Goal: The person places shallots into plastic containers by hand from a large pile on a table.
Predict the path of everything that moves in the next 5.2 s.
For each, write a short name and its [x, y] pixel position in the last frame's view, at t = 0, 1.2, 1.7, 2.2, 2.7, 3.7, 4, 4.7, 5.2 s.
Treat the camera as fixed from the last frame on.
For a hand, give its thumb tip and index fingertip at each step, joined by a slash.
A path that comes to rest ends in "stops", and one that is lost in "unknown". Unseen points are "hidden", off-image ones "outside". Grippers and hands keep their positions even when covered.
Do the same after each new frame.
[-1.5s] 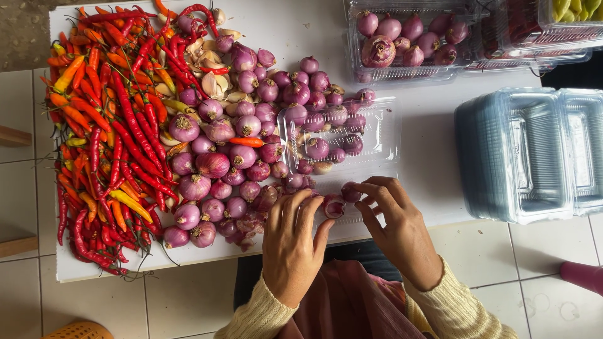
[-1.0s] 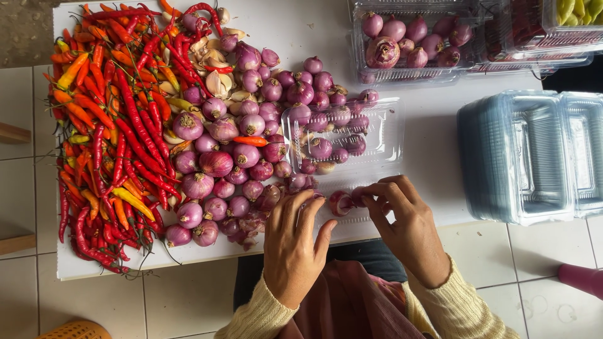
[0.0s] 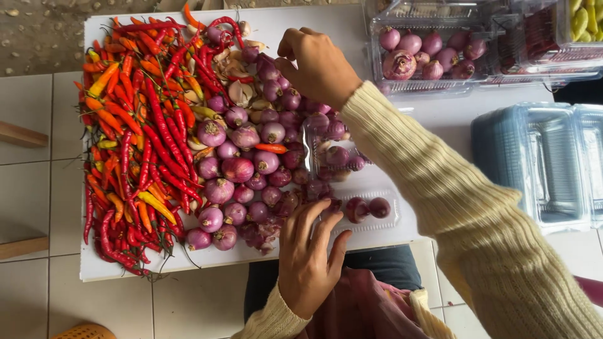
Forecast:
large pointed purple shallot: [269, 69] [278, 51] [358, 204] [371, 213] [376, 220] [379, 223] [380, 222] [382, 218] [400, 190]
left hand: [346, 229]/[340, 215] [345, 227]/[340, 213] [360, 227]/[342, 192] [357, 226]/[358, 196] [370, 237]/[367, 206] [372, 235]/[373, 205] [372, 235]/[374, 206] [376, 235]/[365, 200] [382, 223]/[388, 205]
right hand: [282, 66]/[285, 59] [278, 67]/[285, 34] [362, 224]/[372, 189] [387, 229]/[386, 202] [394, 230]/[396, 222] [399, 233]/[392, 218] [401, 230]/[392, 218] [387, 243]/[393, 210] [400, 204]/[412, 180]

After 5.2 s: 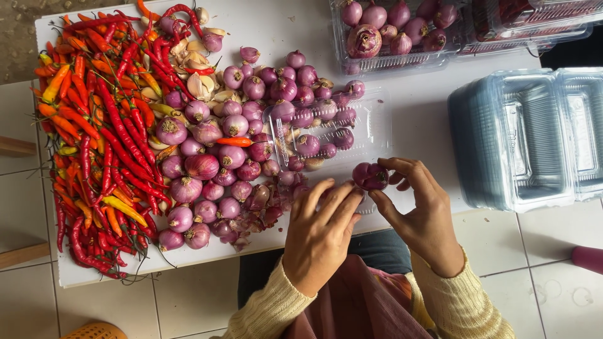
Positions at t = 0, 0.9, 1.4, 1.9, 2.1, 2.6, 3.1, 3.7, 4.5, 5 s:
small pinkish purple shallot: [249, 55] [249, 55] [249, 55] [249, 55] [249, 55] [250, 58] [306, 136] [350, 202] [352, 203] [340, 210]
left hand: [355, 212]/[358, 193] [360, 220]/[364, 213] [359, 222]/[362, 215] [356, 227]/[359, 218] [344, 233]/[350, 225] [321, 233]/[325, 225] [318, 223]/[323, 209] [339, 214]/[338, 197] [260, 188]/[249, 192] [342, 225]/[333, 199]
right hand: [372, 191]/[383, 164] [373, 194]/[379, 169] [370, 191]/[372, 174] [317, 134]/[318, 118] [273, 53]/[257, 50] [267, 52]/[242, 57] [313, 147]/[300, 123] [362, 214]/[353, 186] [364, 213]/[355, 188] [354, 221]/[354, 196]

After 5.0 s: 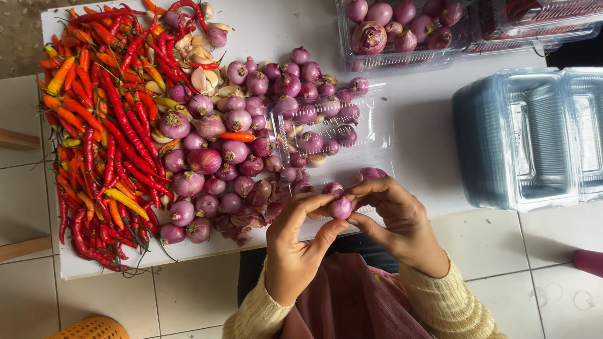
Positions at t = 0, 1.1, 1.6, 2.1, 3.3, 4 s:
open clear plastic clamshell container: [334, 154] [334, 154] [334, 154] [334, 154] [332, 158] [320, 160]
small pinkish purple shallot: [341, 207] [346, 218] [363, 189] [349, 186] [342, 183] hidden
left hand: [343, 223]/[334, 196] [344, 228]/[339, 212] [319, 210]/[326, 202] [335, 211]/[335, 191] [335, 208]/[332, 194] [336, 208]/[329, 194]
right hand: [354, 219]/[355, 194] [357, 227]/[355, 212] [371, 201]/[370, 190] [348, 187]/[353, 176] [249, 45]/[241, 45] [221, 46]/[219, 32]

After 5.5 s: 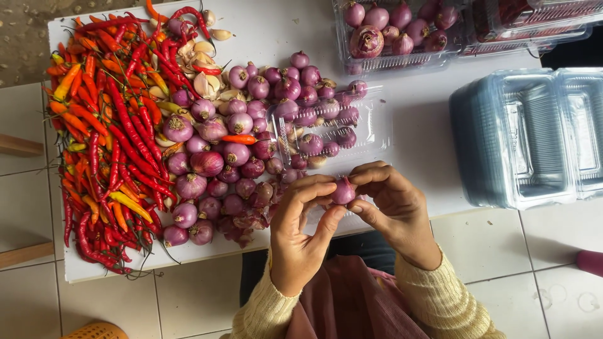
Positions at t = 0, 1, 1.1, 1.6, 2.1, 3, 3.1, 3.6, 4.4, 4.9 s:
light purple shallot with tip: [343, 192] [352, 173] [340, 177] [325, 186] [323, 186] [329, 189] stops
left hand: [340, 207]/[333, 188] [319, 202]/[310, 187] [325, 204]/[320, 189] [324, 211]/[323, 203] [322, 212]/[324, 205] [322, 212]/[331, 207] [322, 213]/[332, 208] [318, 206]/[317, 198] [312, 199]/[309, 190] [310, 201]/[308, 191]
right hand: [353, 205]/[354, 182] [358, 186]/[361, 167] [345, 188]/[348, 172] [328, 195]/[331, 182] [329, 187]/[325, 181] [348, 178]/[347, 176] [347, 178]/[347, 177] [387, 146]/[390, 130] [255, 48]/[244, 52] [234, 81]/[237, 76]

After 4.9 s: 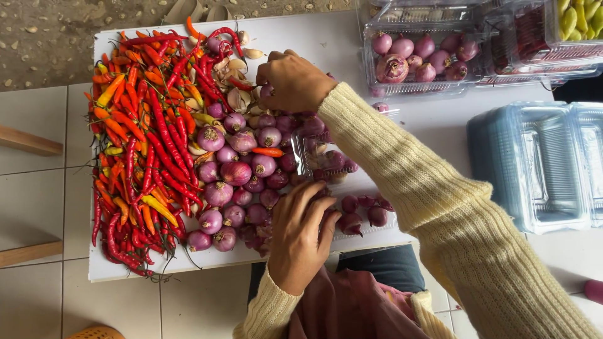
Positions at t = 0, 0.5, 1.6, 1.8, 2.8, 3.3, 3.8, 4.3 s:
round light purple shallot: [267, 91] [288, 99] [381, 203] [419, 196] [393, 219] stops
left hand: [335, 212]/[333, 202] [327, 210]/[324, 197] [359, 220]/[359, 202] [367, 219]/[368, 211] [367, 211]/[378, 210] [366, 216]/[375, 212] [376, 219]/[375, 215] [373, 214]/[372, 216]
right hand: [263, 94]/[266, 90] [288, 112]/[279, 90] [386, 223]/[390, 192] [418, 214]/[426, 192] [399, 231]/[387, 220] [403, 224]/[387, 224] [342, 117]/[338, 115] [267, 85]/[284, 72]

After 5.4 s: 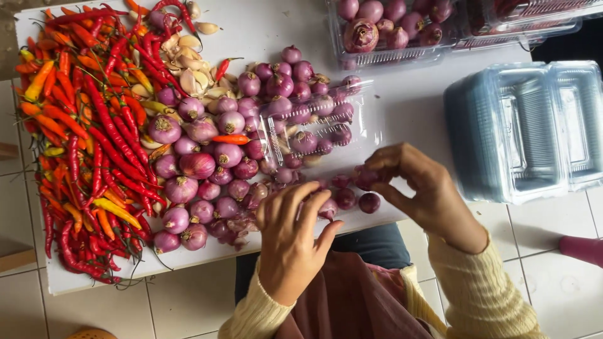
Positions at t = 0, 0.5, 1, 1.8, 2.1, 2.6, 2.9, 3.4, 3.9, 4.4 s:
tiny purple shallot: [362, 174] [353, 214] [345, 214] [339, 213] [337, 213] [337, 213] [337, 213] [337, 213] [337, 213] hidden
dull purple shallot: [157, 19] [157, 19] [157, 19] [157, 19] [157, 19] [157, 19] [164, 16] [167, 8] [213, 62] [325, 217]
left hand: [340, 219]/[328, 195] [330, 214]/[322, 194] [322, 207]/[317, 193] [328, 209]/[318, 195] [328, 209]/[317, 196] [331, 209]/[319, 196] [326, 200]/[316, 199] [327, 202]/[317, 193] [319, 209]/[311, 192] [308, 213]/[302, 193]
right hand: [371, 185]/[367, 172] [358, 222]/[348, 211] [349, 220]/[346, 218] [344, 225]/[338, 217] [325, 205]/[327, 196] [170, 5]/[168, 4] [174, 19]/[167, 13] [173, 10]/outside [217, 59]/[192, 42] [330, 234]/[330, 214]

